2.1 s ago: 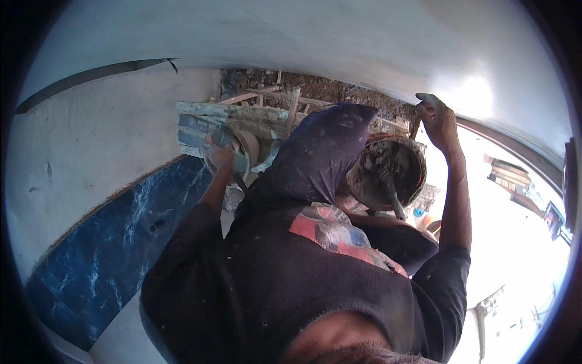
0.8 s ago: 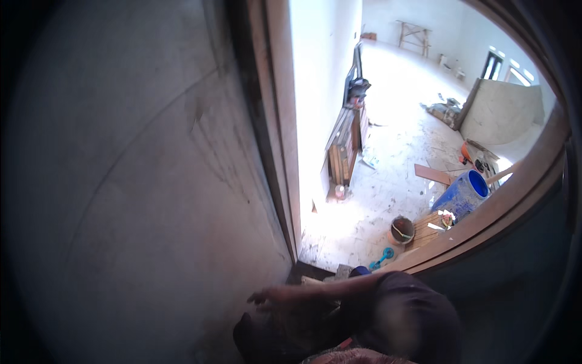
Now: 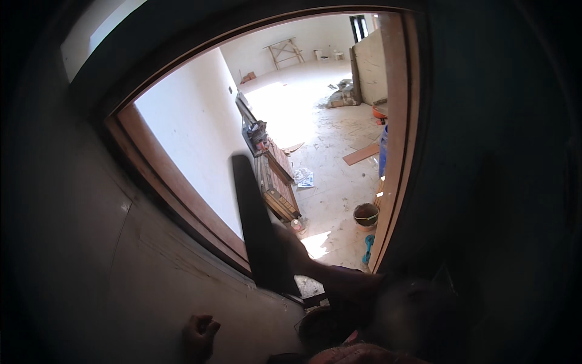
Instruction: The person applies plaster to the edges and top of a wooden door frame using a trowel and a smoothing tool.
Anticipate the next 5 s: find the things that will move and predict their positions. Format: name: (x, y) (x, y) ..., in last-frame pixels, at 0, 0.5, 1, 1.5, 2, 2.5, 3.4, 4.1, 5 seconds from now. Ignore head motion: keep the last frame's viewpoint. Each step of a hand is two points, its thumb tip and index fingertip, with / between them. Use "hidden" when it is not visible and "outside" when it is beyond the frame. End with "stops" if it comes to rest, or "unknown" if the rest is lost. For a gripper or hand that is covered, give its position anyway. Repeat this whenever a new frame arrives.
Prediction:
long flat plastering trowel: (262, 227) (365, 31) (365, 17) (357, 15) outside (319, 15) (313, 0) (349, 12) (258, 12)
left hand: (218, 326)/(210, 321) (213, 321)/(207, 317) (213, 320)/(208, 317) (214, 321)/(207, 318) (211, 314)/(203, 311) (213, 317)/(205, 314) (185, 312)/(176, 312) (141, 291)/(132, 294) (142, 293)/(133, 298)
right hand: (272, 237)/(261, 235) (403, 28)/(383, 34) (394, 16)/(376, 29) (393, 5)/(372, 8) outside (354, 13)/(333, 20) outside (380, 13)/(363, 20) (307, 0)/(275, 8)

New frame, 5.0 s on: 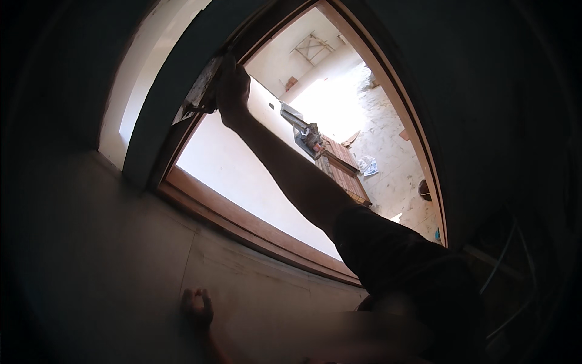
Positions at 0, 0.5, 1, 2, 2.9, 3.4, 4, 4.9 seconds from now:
long flat plastering trowel: (207, 84) (249, 106) (319, 2) (217, 67) (211, 68) outside (227, 46) (295, 13)
left hand: (204, 291)/(199, 296) (205, 290)/(201, 295) (203, 290)/(195, 292) (191, 279)/(186, 281) (188, 274)/(184, 275) (188, 279)/(184, 280) (186, 267)/(185, 270) (186, 273)/(186, 276)
right hand: (232, 52)/(219, 69) (248, 124)/(253, 125) (294, 30)/(288, 21) (218, 84)/(226, 78) (205, 93)/(203, 84) (275, 9)/outside (219, 75)/(223, 67) (284, 32)/(296, 22)

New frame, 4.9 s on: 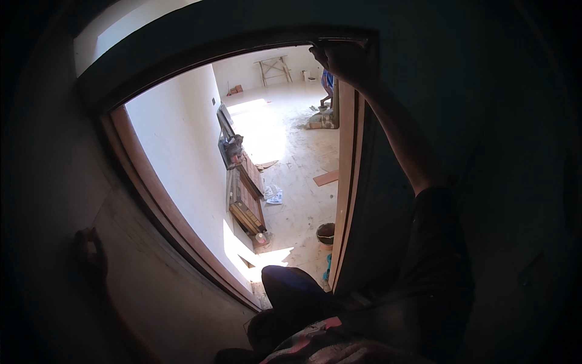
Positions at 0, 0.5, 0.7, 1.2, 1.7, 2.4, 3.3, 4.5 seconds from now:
long flat plastering trowel: (332, 42) (335, 38) (323, 33) (218, 41) (203, 43) (180, 50) (158, 71) (162, 64)
left hand: (90, 232)/(88, 236) (93, 237)/(86, 235) (90, 235)/(84, 234) (84, 225)/(85, 228) (86, 225)/(86, 233) (94, 219)/(93, 226) stops
right hand: (314, 49)/(326, 48) (315, 41)/(318, 31) (300, 39)/(304, 30) (202, 57)/(218, 57) (177, 65)/(190, 61) (162, 70)/(174, 66) (145, 106)/(152, 87) (142, 89)/(151, 78)

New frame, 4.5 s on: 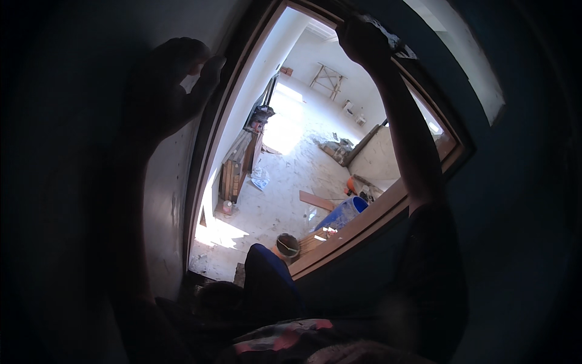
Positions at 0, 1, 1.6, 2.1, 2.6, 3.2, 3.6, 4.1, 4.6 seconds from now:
long flat plastering trowel: (371, 29) (384, 36) (425, 86) (440, 103) (414, 77) (423, 74) (427, 87) (438, 95) (392, 36)
left hand: (215, 62)/(200, 65) (209, 64)/(195, 69) (204, 62)/(191, 64) (195, 68)/(185, 67) (205, 68)/(192, 70) (202, 68)/(191, 69) (205, 65)/(193, 66) (207, 66)/(192, 67) (212, 70)/(201, 59)
right hand: (335, 21)/(346, 23) (364, 40)/(373, 35) (402, 75)/(410, 82) (423, 91)/(429, 91) (395, 71)/(403, 77) (401, 65)/(406, 66) (406, 77)/(413, 83) (423, 89)/(428, 90) (359, 30)/(367, 32)

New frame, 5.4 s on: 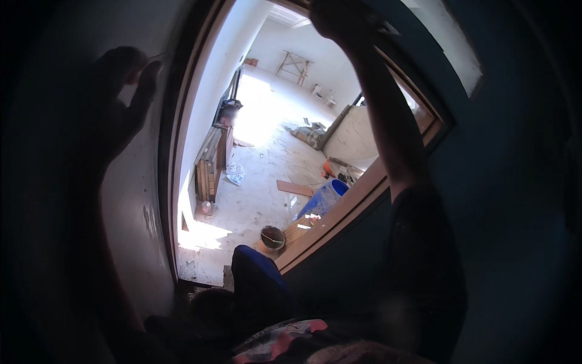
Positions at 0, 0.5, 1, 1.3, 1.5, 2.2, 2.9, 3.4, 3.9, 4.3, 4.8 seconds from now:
long flat plastering trowel: (353, 11) (420, 82) (440, 114) (383, 157) (393, 176) (406, 126) (367, 100) (406, 110) (411, 78) (412, 94) (415, 101)
left hand: (150, 68)/(141, 66) (113, 81)/(104, 77) (118, 83)/(110, 84) (116, 87)/(106, 92) (117, 86)/(105, 90) (115, 97)/(96, 110) (119, 103)/(103, 112) (115, 103)/(97, 115) (115, 105)/(100, 115) (113, 107)/(97, 116) (110, 110)/(96, 120)
right hand: (305, 1)/(307, 2) (399, 72)/(403, 72) (423, 124)/(430, 131) (387, 171)/(394, 172) (396, 170)/(394, 171) (423, 128)/(410, 127) (387, 102)/(370, 103) (427, 121)/(412, 112) (431, 97)/(417, 86) (429, 109)/(413, 100) (434, 110)/(419, 105)

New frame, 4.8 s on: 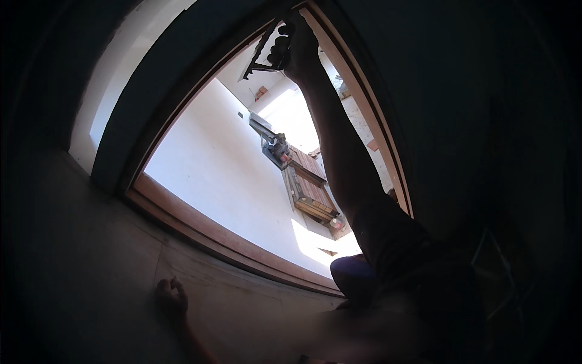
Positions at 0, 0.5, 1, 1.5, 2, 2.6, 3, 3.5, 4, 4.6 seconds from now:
long flat plastering trowel: (269, 38) (205, 85) (266, 38) (247, 34) (158, 129) (179, 109) (170, 174) (261, 258) (301, 307) (268, 296)
left hand: (174, 281)/(173, 289) (175, 280)/(173, 288) (175, 279)/(174, 287) (177, 280)/(175, 288) (178, 279)/(176, 285) (179, 278)/(178, 285) (179, 280)/(178, 287) (182, 279)/(180, 285) (263, 351)/(263, 353) (271, 312)/(267, 311)
right hand: (288, 13)/(282, 29) (229, 53)/(221, 73) (292, 16)/(282, 33) (276, 8)/(260, 21) (173, 107)/(163, 126) (199, 82)/(190, 98) (177, 172)/(177, 185) (264, 256)/(274, 257) (310, 306)/(307, 298) (288, 304)/(289, 294)

